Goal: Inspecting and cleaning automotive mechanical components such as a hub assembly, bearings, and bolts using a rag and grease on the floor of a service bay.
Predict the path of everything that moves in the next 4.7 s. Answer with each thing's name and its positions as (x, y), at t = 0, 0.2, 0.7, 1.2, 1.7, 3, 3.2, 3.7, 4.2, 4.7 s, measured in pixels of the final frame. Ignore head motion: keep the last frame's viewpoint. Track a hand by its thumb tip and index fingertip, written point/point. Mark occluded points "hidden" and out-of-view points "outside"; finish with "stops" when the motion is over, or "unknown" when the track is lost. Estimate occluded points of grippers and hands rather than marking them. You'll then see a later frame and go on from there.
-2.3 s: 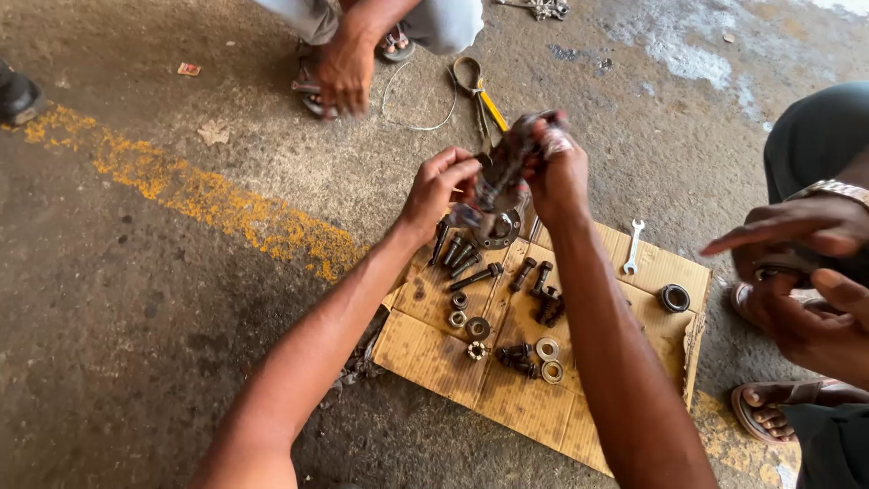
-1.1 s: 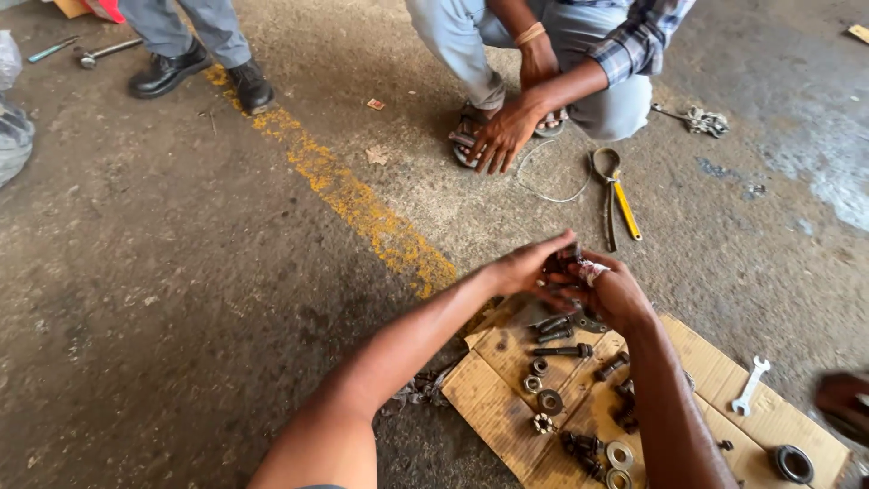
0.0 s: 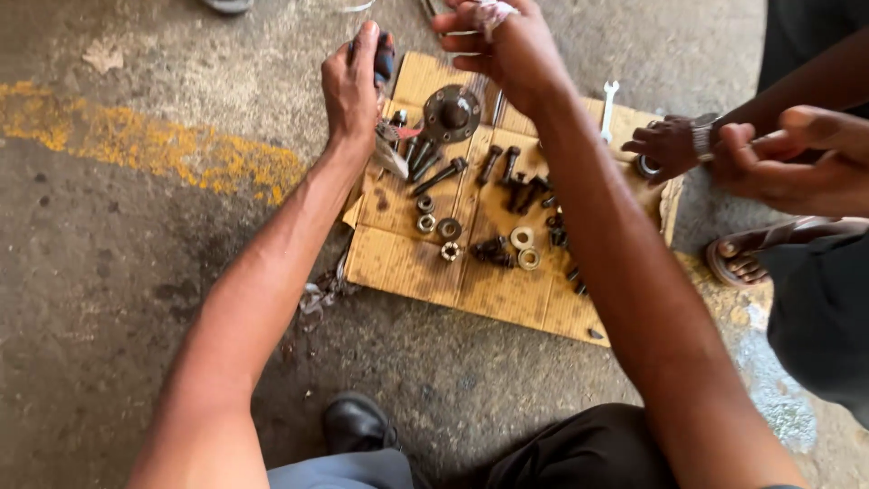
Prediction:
dirty grey and red rag: (386, 95) (408, 102) (455, 79) (462, 62) (473, 75) (490, 14) (469, 13) (509, 129) (477, 88) (604, 167)
left hand: (368, 32)/(387, 47) (393, 50)/(403, 33) (456, 53)/(477, 83) (430, 15)/(484, 52) outside (488, 40)/(497, 25) (489, 24)/(490, 16) (479, 34)/(493, 55) (477, 18)/(472, 30) (545, 104)/(554, 107)
right hand: (469, 3)/(452, 9) (440, 111)/(430, 121) (468, 100)/(465, 84) (460, 109)/(458, 124) (455, 115)/(453, 67) outside outside outside (489, 21)/(475, 22) (607, 85)/(603, 111)

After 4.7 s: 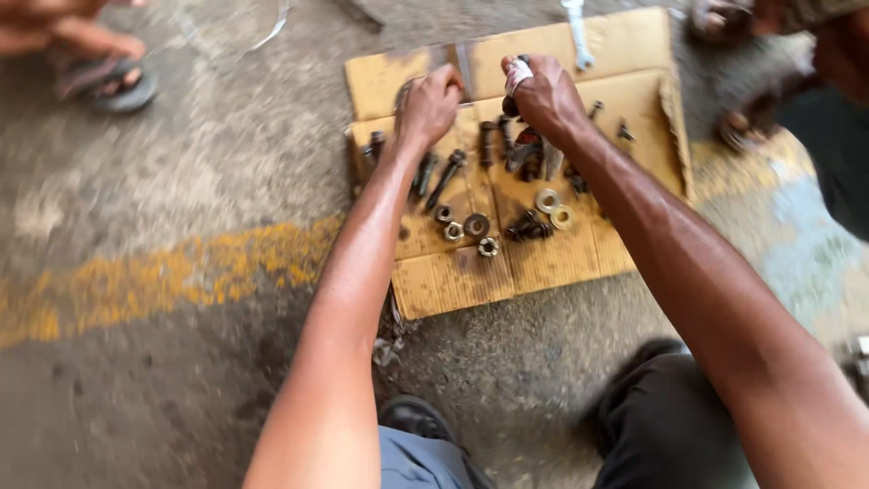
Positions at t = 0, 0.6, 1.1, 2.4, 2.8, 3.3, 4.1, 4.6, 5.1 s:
dirty grey and red rag: (527, 136) (529, 133) (512, 145) (457, 46) (389, 132) (390, 135) (469, 147) (487, 85) (422, 161)
rusty flanged hub cap: (411, 98) (411, 98) (436, 96) (380, 123) (346, 81) (358, 87) (331, 92) (349, 126) (356, 139)
left hand: (453, 86)/(462, 85) (444, 111)/(431, 68) (440, 133)/(415, 79) (350, 75)/(391, 73) (322, 60)/(358, 51) (336, 47)/(377, 42) (300, 43)/(342, 34) (333, 64)/(377, 80) (361, 76)/(384, 79)
right hand: (506, 56)/(510, 80) (525, 103)/(524, 100) (510, 114)/(512, 115) (467, 55)/(465, 25) (386, 112)/(362, 94) (379, 61)/(372, 56) (427, 108)/(422, 112) (525, 11)/outside (397, 97)/(400, 97)

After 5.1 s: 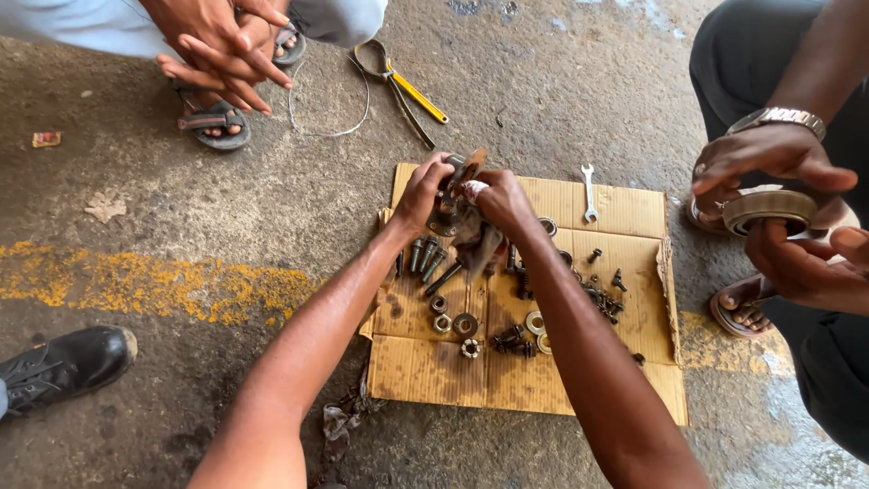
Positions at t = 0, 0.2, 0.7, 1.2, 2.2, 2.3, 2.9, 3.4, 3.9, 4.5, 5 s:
dirty grey and red rag: (477, 238) (470, 224) (459, 226) (520, 207) (546, 191) (520, 191) (467, 196) (466, 195) (452, 196) (481, 167) (547, 158)
rusty flanged hub cap: (462, 177) (461, 176) (461, 168) (460, 170) (457, 174) (455, 168) (454, 152) (459, 148) (459, 135) (464, 150) (474, 158)
left hand: (445, 163)/(459, 170) (443, 166)/(459, 164) (445, 160)/(459, 157) (443, 154)/(458, 165) (437, 145)/(465, 162) (433, 142)/(462, 153) (420, 129)/(451, 139) (428, 130)/(452, 140) (436, 129)/(449, 132) (448, 135)/(466, 146) (445, 141)/(471, 152)
right hand: (467, 184)/(467, 186) (467, 182)/(463, 183) (478, 188)/(469, 178) (469, 188)/(473, 168) (555, 146)/(549, 148) (525, 158)/(515, 152) (464, 182)/(460, 173) (487, 139)/(482, 137) (460, 146)/(455, 149) (503, 111)/(493, 113) (560, 114)/(553, 110)

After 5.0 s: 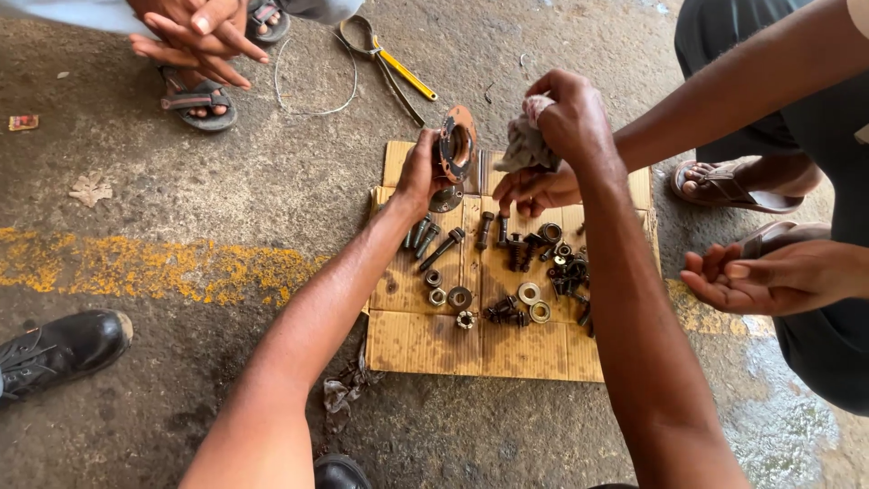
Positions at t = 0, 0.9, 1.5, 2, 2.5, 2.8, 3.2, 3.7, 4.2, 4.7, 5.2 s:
dirty grey and red rag: (527, 140) (678, 135) stops
rusty flanged hub cap: (456, 144) (446, 133) (431, 116) (423, 122) (424, 114) (425, 111) (434, 118) (419, 135) (421, 139) (430, 140) (436, 145)
left hand: (426, 128)/(453, 138) (420, 121)/(446, 127) (399, 122)/(439, 123) (385, 116)/(423, 112) (384, 112)/(420, 106) (391, 113)/(419, 117) (401, 111)/(429, 123) (385, 123)/(417, 127) (384, 125)/(414, 132) (409, 132)/(427, 125) (425, 133)/(436, 132)
right hand: (541, 97)/(534, 93) (554, 87)/(543, 77) (435, 147)/(429, 137) (442, 118)/(436, 116) (452, 125)/(444, 121) (434, 144)/(425, 138) (427, 148)/(431, 146) (507, 109)/(506, 84) (502, 124)/(496, 115) (433, 132)/(437, 137) (471, 117)/(469, 119)

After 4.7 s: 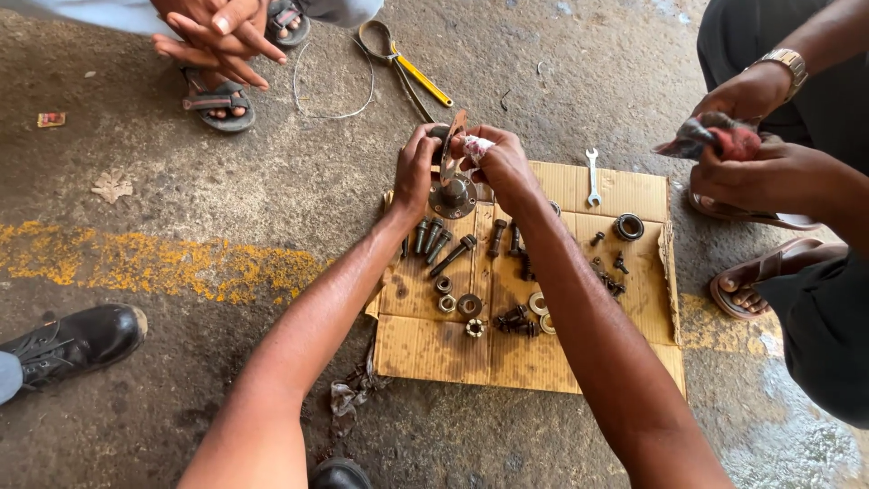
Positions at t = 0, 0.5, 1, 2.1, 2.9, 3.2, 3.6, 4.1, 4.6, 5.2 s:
dirty grey and red rag: (711, 139) (711, 139) (711, 139) (711, 139) (711, 139) (711, 139) (711, 139) (711, 139) (711, 139) (510, 199)
rusty flanged hub cap: (449, 147) (455, 152) (453, 156) (449, 155) (459, 167) (457, 162) (451, 163) (484, 185) (501, 216) (494, 208)
left hand: (429, 138)/(447, 132) (445, 139)/(456, 138) (419, 142)/(443, 153) (417, 135)/(452, 139) (423, 143)/(454, 149) (427, 143)/(457, 150) (423, 144)/(449, 153) (430, 170)/(437, 177) (500, 182)/(506, 184) (508, 198)/(509, 196)
right hand: (453, 139)/(457, 143) (491, 124)/(489, 127) (517, 148)/(518, 143) (493, 133)/(492, 129) (489, 148)/(485, 149) (515, 150)/(503, 139) (489, 164)/(487, 151) (511, 186)/(502, 177) (523, 214)/(519, 207) (533, 190)/(519, 199)

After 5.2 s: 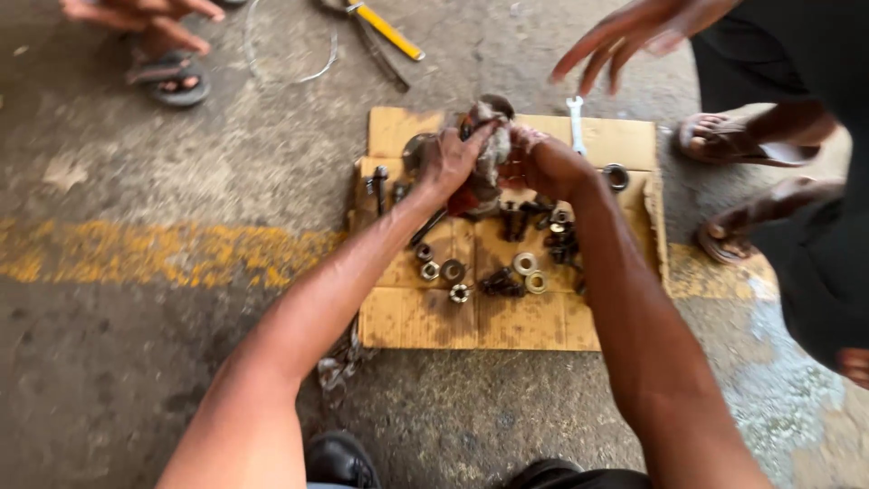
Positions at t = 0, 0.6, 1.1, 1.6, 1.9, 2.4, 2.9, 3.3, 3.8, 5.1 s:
dirty grey and red rag: (486, 156) (482, 150) (446, 124) (461, 149) (448, 148) (452, 144) (459, 134) (440, 158) (441, 143) (468, 142)
long dark bolt: (368, 190) (368, 190) (368, 190) (372, 197) (386, 152) hidden hidden hidden (416, 93) (338, 76)
left hand: (488, 143)/(490, 140) (353, 209)/(351, 186) (389, 212)/(360, 194) (385, 216)/(372, 209) (400, 164)/(398, 166) (450, 137)/(450, 130) (437, 132)/(441, 135) (431, 87)/(447, 109) (406, 71)/(418, 95) (362, 63)/(360, 71)
right hand: (515, 132)/(501, 143) (508, 112)/(502, 130) (494, 118)/(482, 118) (490, 132)/(483, 141) (475, 117)/(464, 115) (473, 97)/(465, 91) (475, 110)/(459, 89) (457, 104)/(443, 132) (455, 114)/(437, 114) (462, 93)/(452, 102)

